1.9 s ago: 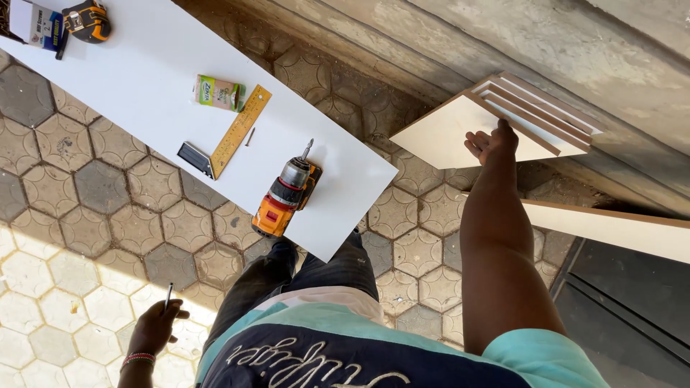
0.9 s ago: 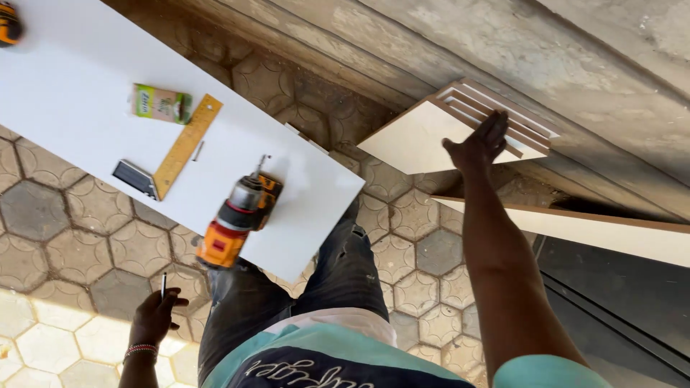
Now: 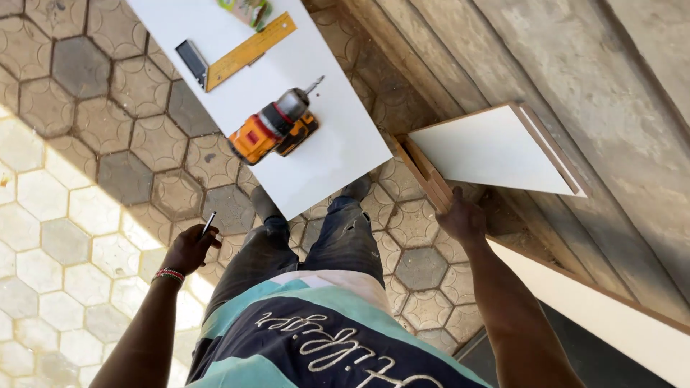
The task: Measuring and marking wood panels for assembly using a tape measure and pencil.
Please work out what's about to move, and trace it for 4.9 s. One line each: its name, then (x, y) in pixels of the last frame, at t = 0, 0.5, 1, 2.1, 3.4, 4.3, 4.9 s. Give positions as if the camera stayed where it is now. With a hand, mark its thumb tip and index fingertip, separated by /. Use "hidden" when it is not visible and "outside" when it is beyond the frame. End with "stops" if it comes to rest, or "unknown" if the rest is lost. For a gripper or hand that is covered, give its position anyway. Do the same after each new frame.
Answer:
pencil: (208, 224) (95, 216) outside outside outside outside outside
stack of small white panels: (423, 178) (398, 232) (267, 251) outside outside outside outside
left hand: (214, 234)/(219, 233) (108, 219)/(115, 217) outside outside outside outside outside
right hand: (433, 213)/(452, 196) (397, 263)/(434, 276) (249, 270)/(275, 289) outside outside outside outside

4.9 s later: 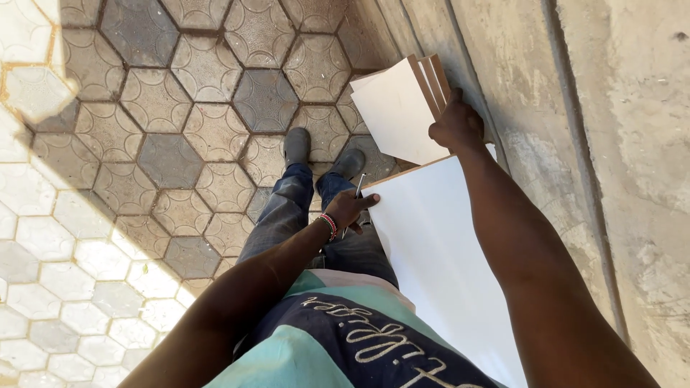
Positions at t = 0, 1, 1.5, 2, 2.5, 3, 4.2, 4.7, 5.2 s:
pencil: (357, 194) (351, 184) (351, 187) (361, 225) (466, 300) (512, 250) hidden hidden (538, 290)
stack of small white panels: (401, 110) (432, 117) (432, 117) (432, 117) (432, 117) hidden hidden hidden hidden
long white board: (453, 264) (453, 264) (453, 264) (453, 264) (448, 294) (435, 286) hidden hidden (455, 314)
white wooden support stand: (400, 247) (400, 247) (400, 247) (400, 247) hidden hidden (415, 340) (422, 369) (416, 374)
left hand: (378, 195)/(367, 207) (373, 185)/(361, 188) (373, 191)/(362, 189) (379, 225)/(365, 229) (465, 306)/(466, 297) (514, 261)/(499, 244) unknown
right hand: (433, 132)/(455, 98) (413, 192)/(422, 173) (344, 298)/(343, 294) (386, 327)/(382, 314) (416, 316)/(398, 290) (419, 315)/(423, 296) outside outside outside

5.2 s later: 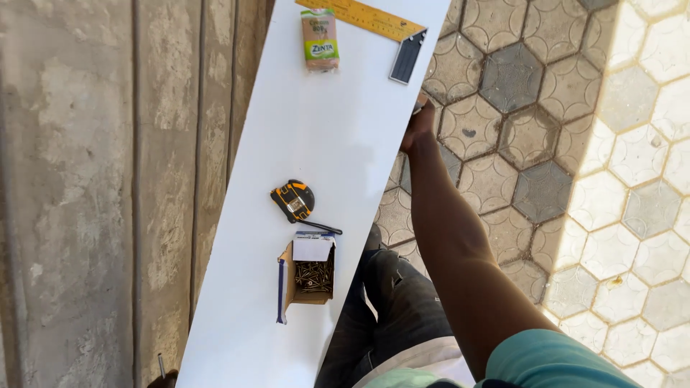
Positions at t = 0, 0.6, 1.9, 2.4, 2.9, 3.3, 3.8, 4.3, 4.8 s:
pencil: (162, 366) (216, 76) (252, 14) (258, 13) (273, 5) (271, 10) (269, 20) stops
long white board: (307, 178) (330, 116) (322, 99) (323, 98) (337, 94) (334, 101) (329, 110) stops
white wooden support stand: (418, 105) (402, 93) (397, 97) (401, 95) (405, 92) (409, 85) (402, 96) stops
left hand: (182, 356)/(192, 355) (231, 74)/(229, 77) outside/(269, 16) outside/(268, 16) outside/(283, 7) outside/(282, 20) outside/(271, 20) stops
right hand: (407, 101)/(400, 104) (392, 96)/(382, 111) (385, 94)/(374, 101) (387, 89)/(375, 97) (392, 80)/(379, 88) (393, 75)/(379, 84) (389, 87)/(375, 97) (389, 89)/(377, 96) (390, 95)/(379, 101)

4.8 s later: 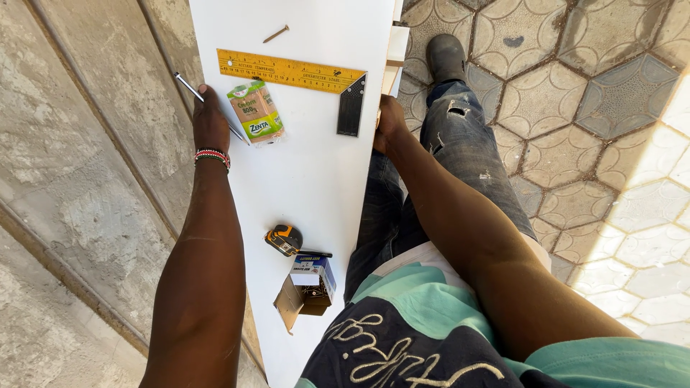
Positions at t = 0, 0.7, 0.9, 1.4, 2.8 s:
left hand: (206, 76)/(213, 81) (208, 77)/(214, 85) (209, 83)/(220, 91) (214, 86)/(228, 96) (210, 92)/(229, 102)

